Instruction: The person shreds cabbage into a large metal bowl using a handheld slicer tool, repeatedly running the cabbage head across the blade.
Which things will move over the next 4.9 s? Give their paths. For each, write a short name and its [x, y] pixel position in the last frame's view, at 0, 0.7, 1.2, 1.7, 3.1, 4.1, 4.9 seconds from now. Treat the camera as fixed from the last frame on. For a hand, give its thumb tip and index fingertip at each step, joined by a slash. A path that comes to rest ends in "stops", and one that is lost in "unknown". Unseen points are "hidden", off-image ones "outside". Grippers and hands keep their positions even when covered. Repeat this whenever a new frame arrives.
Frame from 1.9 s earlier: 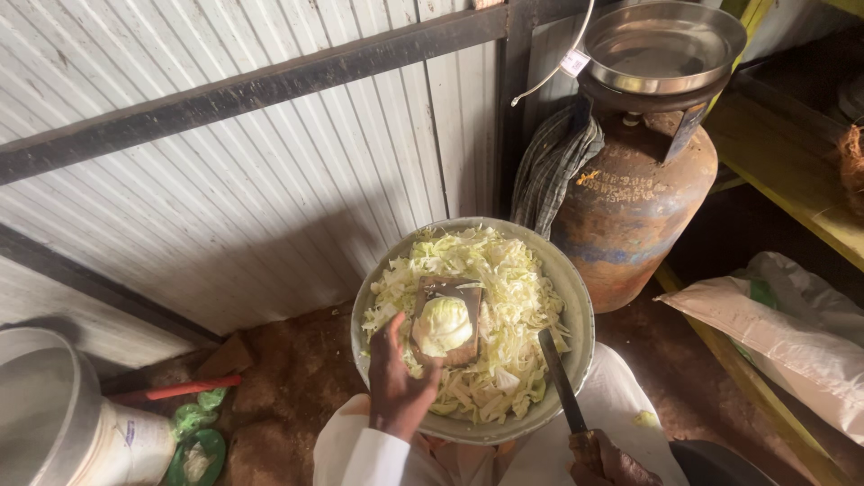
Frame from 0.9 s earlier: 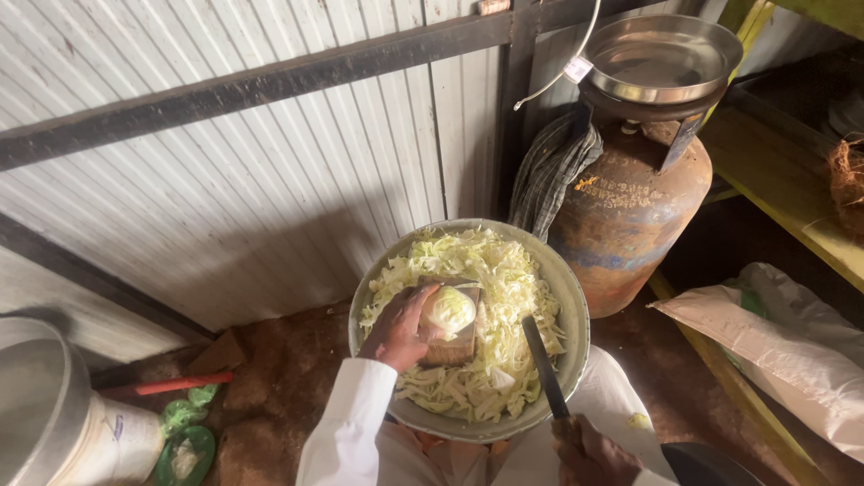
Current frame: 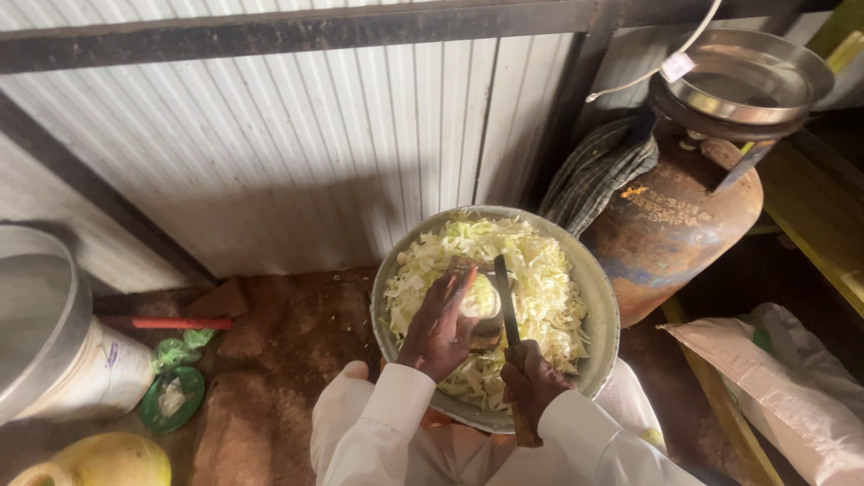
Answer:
knife with dark blade and wooden handle: [514, 344] [507, 329] [521, 362] [535, 348] [533, 359] [532, 329] [534, 344]
right hand: [505, 368]/[508, 362] [500, 357]/[513, 347] [517, 392]/[527, 383] [528, 367]/[536, 360] [525, 393]/[528, 383] [519, 343]/[530, 345] [525, 356]/[535, 357]

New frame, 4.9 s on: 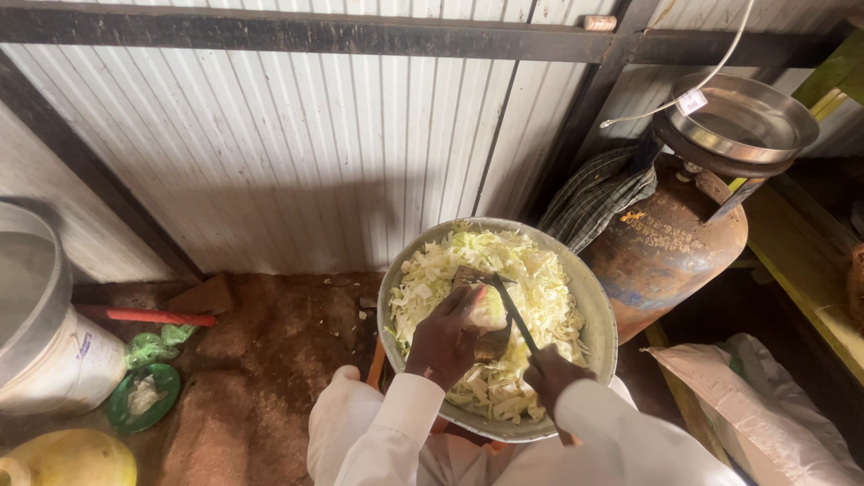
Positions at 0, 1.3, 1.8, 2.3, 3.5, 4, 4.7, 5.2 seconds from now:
knife with dark blade and wooden handle: [535, 354] [522, 328] [536, 339] [533, 354] [513, 353] [530, 386] [529, 347] [521, 347]
right hand: [526, 365]/[534, 367] [518, 353]/[522, 348] [530, 352]/[540, 348] [526, 370]/[525, 371] [521, 428]/[505, 379] [521, 412]/[535, 401] [525, 361]/[529, 362] [513, 363]/[519, 366]

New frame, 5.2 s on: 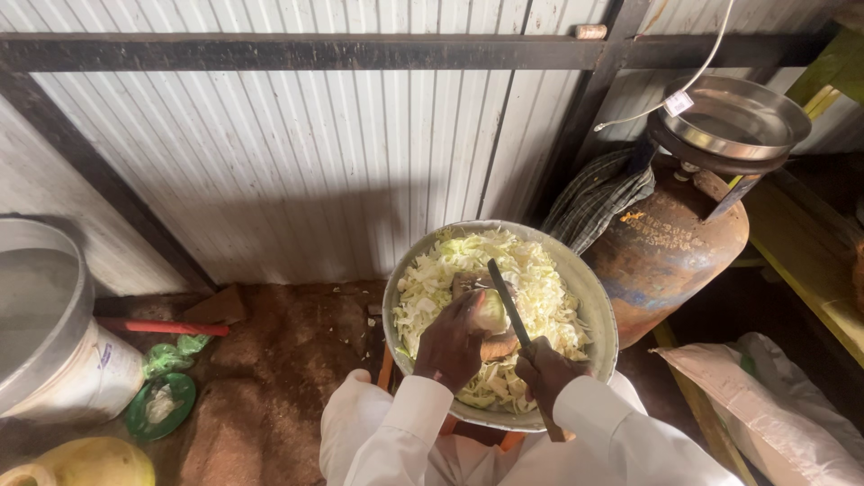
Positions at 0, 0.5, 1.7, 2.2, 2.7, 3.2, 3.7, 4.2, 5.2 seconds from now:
knife with dark blade and wooden handle: [525, 343] [514, 335] [535, 352] [517, 345] [521, 364] [514, 346] [551, 369] [540, 366] [557, 357]
left hand: [483, 329]/[477, 290] [481, 329]/[479, 291] [485, 332]/[482, 295] [480, 331]/[489, 307] [476, 332]/[480, 304] stops
right hand: [517, 358]/[523, 362] [511, 347]/[527, 339] [529, 371]/[532, 372] [507, 360]/[515, 364] [518, 391]/[527, 386] [506, 365]/[521, 359] [543, 382]/[552, 382] [534, 384]/[541, 384] [550, 372]/[557, 377]

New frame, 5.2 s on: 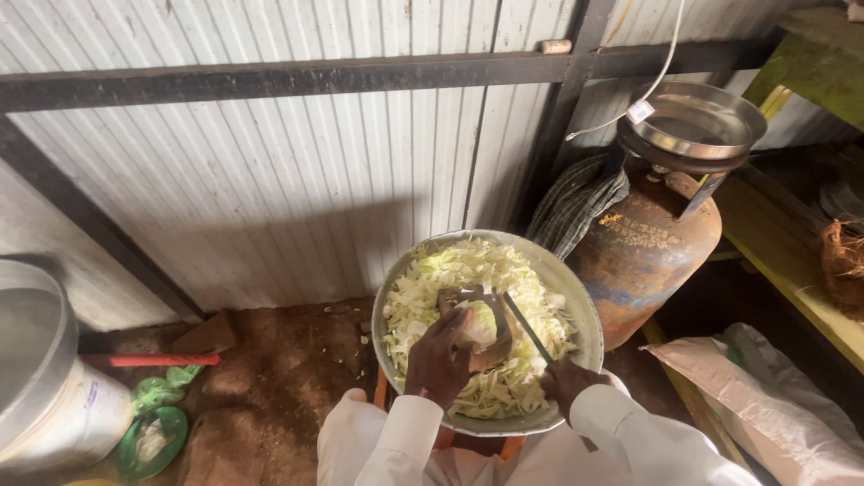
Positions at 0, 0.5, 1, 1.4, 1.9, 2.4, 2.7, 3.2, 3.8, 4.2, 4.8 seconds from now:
knife with dark blade and wooden handle: [549, 362] [535, 364] [520, 362] [525, 353] [511, 333] [531, 375] [528, 374] [508, 342] [540, 372] [523, 361] [504, 325]
right hand: [543, 377]/[551, 381] [527, 378]/[534, 382] [514, 378]/[525, 382] [522, 364]/[530, 373] [510, 355]/[516, 356] [526, 388]/[539, 387] [523, 386]/[537, 388] [507, 361]/[515, 367] [535, 383]/[548, 390] [518, 374]/[528, 384] [515, 367]/[511, 357]

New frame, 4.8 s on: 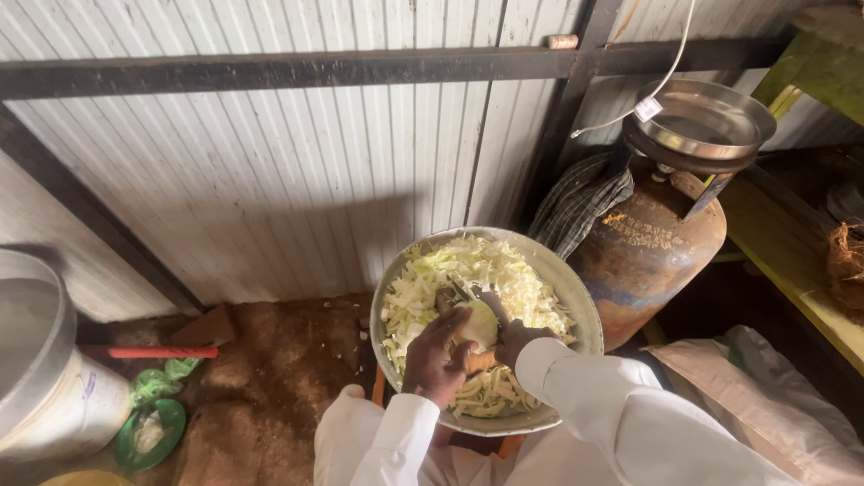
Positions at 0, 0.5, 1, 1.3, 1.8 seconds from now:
knife with dark blade and wooden handle: [501, 324] [543, 349] [530, 352] [521, 357] [505, 339]
right hand: [512, 366]/[507, 355] [537, 363]/[550, 362] [525, 369]/[533, 376] [514, 375]/[527, 382] [506, 341]/[505, 358]

